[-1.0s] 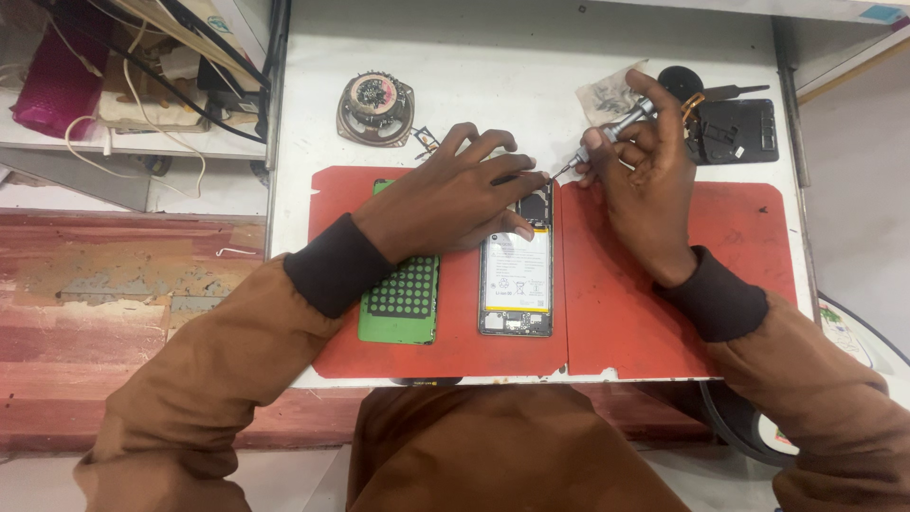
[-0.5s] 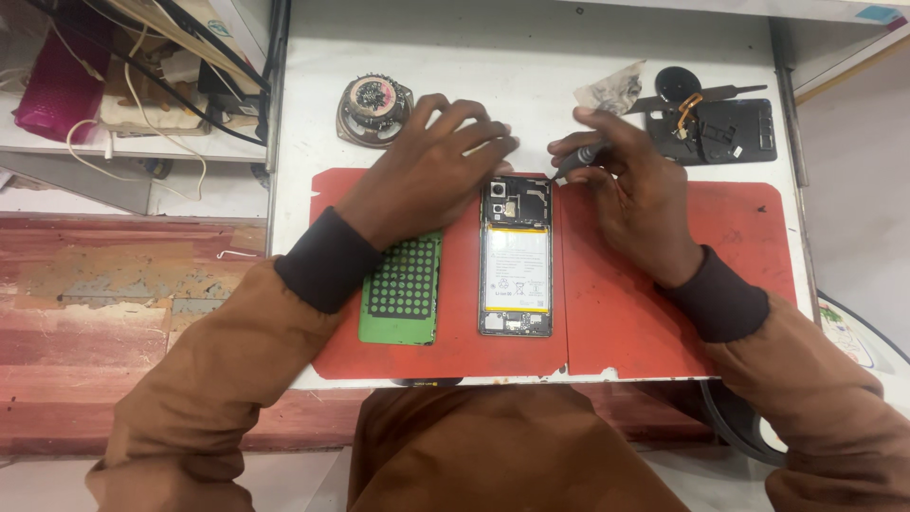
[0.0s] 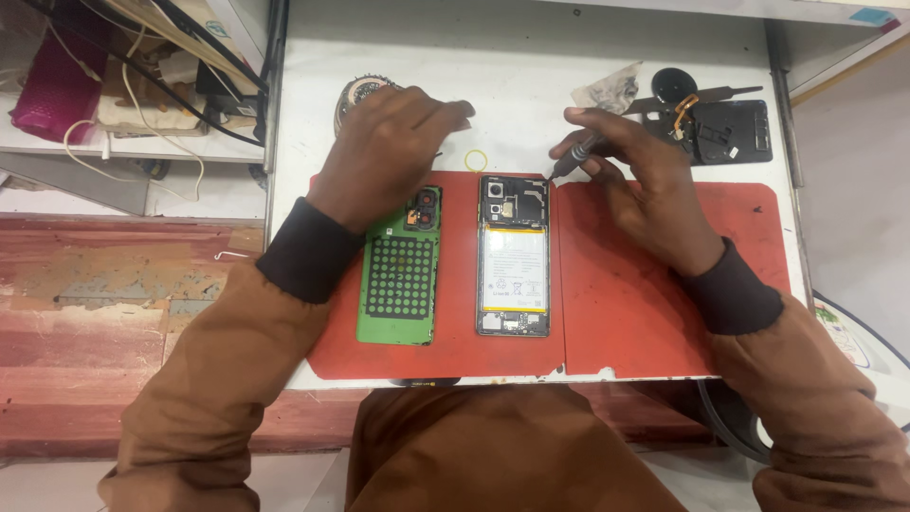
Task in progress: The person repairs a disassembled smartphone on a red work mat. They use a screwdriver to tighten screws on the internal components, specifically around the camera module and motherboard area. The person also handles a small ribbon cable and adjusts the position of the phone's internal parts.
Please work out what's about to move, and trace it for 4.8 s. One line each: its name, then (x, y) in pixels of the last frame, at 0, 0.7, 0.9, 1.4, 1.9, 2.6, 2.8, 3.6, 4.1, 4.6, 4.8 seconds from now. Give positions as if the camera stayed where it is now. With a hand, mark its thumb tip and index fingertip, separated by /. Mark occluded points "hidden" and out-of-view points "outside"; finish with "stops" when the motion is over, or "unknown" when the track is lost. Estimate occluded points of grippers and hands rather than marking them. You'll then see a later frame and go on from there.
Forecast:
silver precision screwdriver: (574, 156) (573, 151) (572, 153) (568, 159) (576, 154) (571, 156) (575, 153) (573, 150) (556, 157) (551, 158) (548, 162)
left hand: (440, 129)/(461, 116) (411, 117)/(443, 106) (414, 117)/(443, 107) (421, 118)/(445, 108) (422, 121)/(445, 112) (435, 122)/(448, 115) (442, 122)/(448, 114) (449, 123)/(453, 113) stops
right hand: (587, 165)/(570, 115) (576, 160)/(566, 104) (566, 171)/(567, 110) (565, 169)/(554, 117) (566, 173)/(591, 93) (568, 161)/(569, 107) (566, 158)/(581, 98) (565, 162)/(594, 84) (576, 166)/(553, 105) (559, 169)/(541, 107) (556, 176)/(545, 122)

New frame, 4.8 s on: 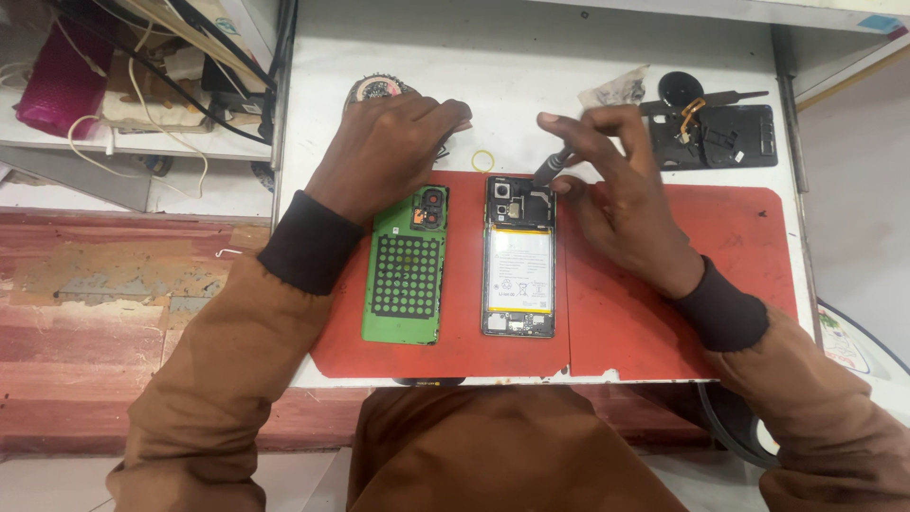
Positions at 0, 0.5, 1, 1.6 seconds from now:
silver precision screwdriver: (553, 164) (554, 162) (548, 164) (493, 222)
right hand: (561, 178)/(551, 124) (566, 174)/(550, 118) (570, 172)/(538, 113) (494, 240)/(508, 160)

